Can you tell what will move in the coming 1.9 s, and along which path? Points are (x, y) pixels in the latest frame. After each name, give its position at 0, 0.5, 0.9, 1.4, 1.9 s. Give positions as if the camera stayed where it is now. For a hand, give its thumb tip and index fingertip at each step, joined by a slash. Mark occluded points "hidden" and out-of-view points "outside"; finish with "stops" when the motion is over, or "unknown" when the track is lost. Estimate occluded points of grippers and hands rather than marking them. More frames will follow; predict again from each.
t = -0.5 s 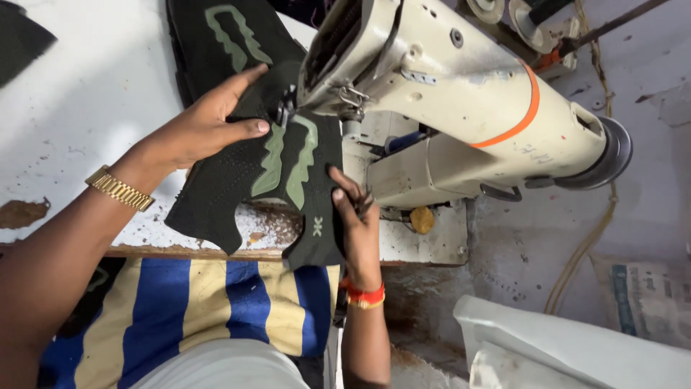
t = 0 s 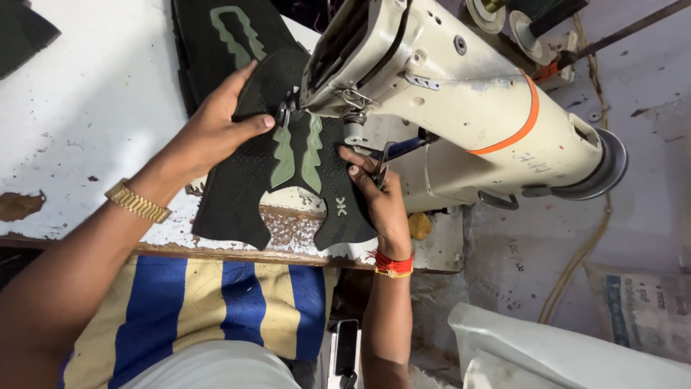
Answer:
black shoe upper with green trim: (292, 149) (282, 142) (293, 135) (288, 135) (288, 128)
small metal thread snips: (381, 171) (351, 204) (380, 160) (369, 184) (371, 175)
left hand: (274, 123)/(265, 66) (281, 111)/(297, 57) (276, 104)/(272, 45) (293, 96)/(304, 36) (296, 94)/(303, 34)
right hand: (351, 170)/(343, 152) (329, 192)/(327, 167) (353, 159)/(345, 142) (343, 176)/(337, 155) (349, 167)/(345, 145)

